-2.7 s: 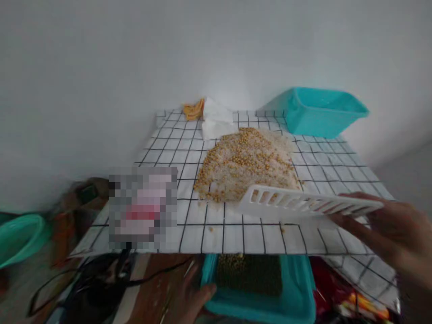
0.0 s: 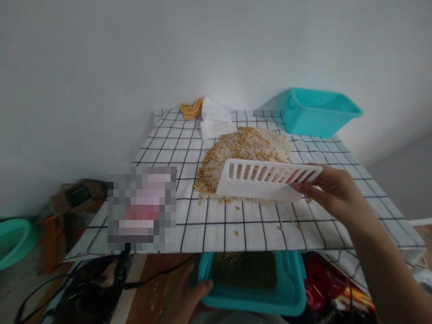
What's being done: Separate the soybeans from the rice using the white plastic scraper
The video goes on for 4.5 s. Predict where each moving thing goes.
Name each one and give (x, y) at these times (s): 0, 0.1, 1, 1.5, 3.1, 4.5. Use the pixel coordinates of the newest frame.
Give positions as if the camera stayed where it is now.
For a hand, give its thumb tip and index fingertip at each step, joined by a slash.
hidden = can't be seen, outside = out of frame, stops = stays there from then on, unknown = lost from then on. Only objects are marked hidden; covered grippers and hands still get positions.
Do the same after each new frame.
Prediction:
white slotted plastic scraper: (267, 180) (261, 179) (275, 151) (266, 162) (271, 143) (266, 145)
right hand: (290, 183)/(286, 180) (286, 183)/(281, 180) (296, 160)/(292, 154) (291, 168)/(287, 165) (294, 154)/(290, 153) (290, 152)/(286, 151)

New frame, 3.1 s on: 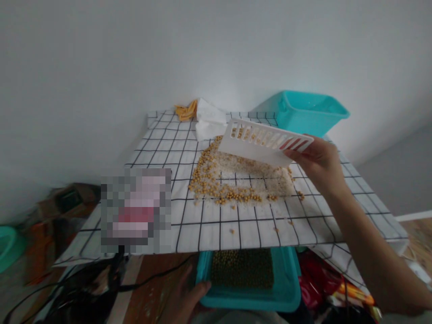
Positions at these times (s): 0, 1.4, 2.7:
white slotted plastic scraper: (264, 143) (259, 145) (258, 158)
right hand: (286, 154)/(282, 152) (282, 152)/(278, 151) (278, 161)/(274, 161)

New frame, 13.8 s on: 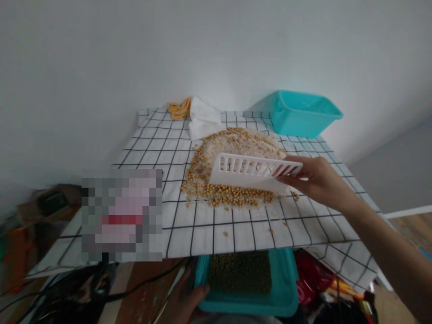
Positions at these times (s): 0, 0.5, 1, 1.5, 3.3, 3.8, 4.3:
white slotted plastic scraper: (252, 173) (257, 188) (276, 201) (278, 218) (267, 208) (278, 172) (256, 157)
teal tub containing green beans: (246, 282) (247, 285) (248, 285) (255, 287) stops
right hand: (279, 177)/(277, 178) (284, 190)/(278, 190) (305, 202)/(297, 200) (307, 217)/(291, 215) (301, 210)/(281, 208) (301, 183)/(294, 179) (277, 163)/(277, 156)

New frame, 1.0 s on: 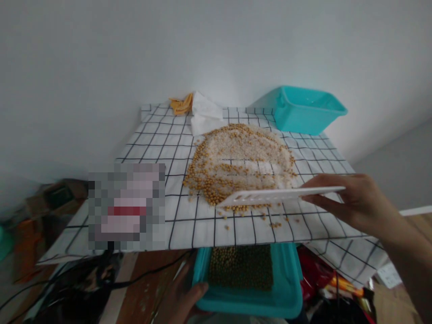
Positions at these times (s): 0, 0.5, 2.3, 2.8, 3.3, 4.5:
white slotted plastic scraper: (277, 196) (278, 212) (267, 203) (280, 168) (257, 152) (237, 180)
left hand: (206, 277)/(201, 254) (209, 275)/(206, 253) (210, 273)/(206, 251) (213, 274)/(207, 252) (210, 276)/(206, 251) (210, 276)/(205, 245)
right hand: (305, 197)/(298, 195) (307, 212)/(292, 209) (302, 205)/(281, 202) (302, 178)/(295, 174) (279, 158)/(279, 151) (262, 172)/(261, 173)

